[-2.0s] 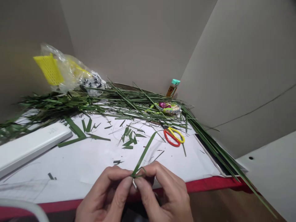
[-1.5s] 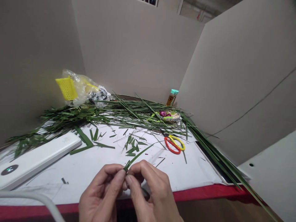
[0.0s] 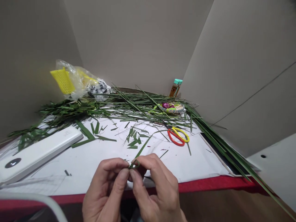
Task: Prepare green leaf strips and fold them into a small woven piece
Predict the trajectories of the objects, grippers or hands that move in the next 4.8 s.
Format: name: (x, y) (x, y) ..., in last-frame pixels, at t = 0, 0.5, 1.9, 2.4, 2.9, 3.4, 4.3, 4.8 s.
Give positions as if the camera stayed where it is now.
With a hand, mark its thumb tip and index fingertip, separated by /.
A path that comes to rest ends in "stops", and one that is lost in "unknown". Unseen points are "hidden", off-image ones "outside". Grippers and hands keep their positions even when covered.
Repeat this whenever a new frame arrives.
folded green leaf strip: (132, 165) (132, 164) (134, 172) (131, 171) (126, 170) (122, 151) (141, 96) (143, 82)
left hand: (128, 167)/(124, 167) (128, 166)/(123, 164) (136, 172)/(131, 172) (131, 173)/(130, 169) (128, 170)/(126, 172) (122, 152)/(120, 160) (140, 89)/(138, 102) (141, 74)/(138, 89)
right hand: (136, 171)/(132, 170) (137, 168)/(132, 174) (142, 174)/(139, 162) (139, 174)/(127, 168) (134, 174)/(121, 166) (133, 165)/(136, 133) (160, 98)/(155, 79) (159, 81)/(160, 93)

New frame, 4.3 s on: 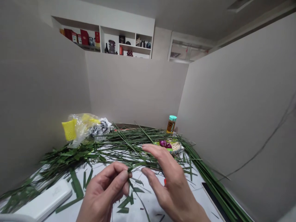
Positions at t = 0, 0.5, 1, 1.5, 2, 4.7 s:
folded green leaf strip: (130, 170) (133, 154) (136, 139) (130, 132) (134, 133) (139, 140)
left hand: (128, 167)/(128, 173) (130, 150)/(128, 159) (135, 133)/(133, 143) (126, 131)/(126, 135) (132, 133)/(131, 138) (139, 140)/(137, 143)
right hand: (147, 169)/(141, 153) (146, 152)/(147, 162) (164, 138)/(153, 134) (152, 132)/(147, 143) (147, 137)/(136, 156) (147, 147)/(139, 135)

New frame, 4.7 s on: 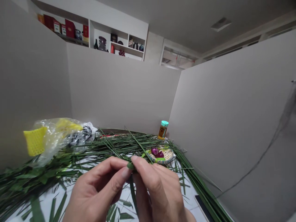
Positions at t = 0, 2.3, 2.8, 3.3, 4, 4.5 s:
folded green leaf strip: (131, 166) (127, 170) (130, 164) (128, 168) (127, 166) (116, 174)
right hand: (142, 177)/(132, 161) (124, 182)/(116, 194) (134, 168)/(142, 196) (130, 174)/(139, 205) (128, 170)/(134, 199) (127, 176)/(127, 177)

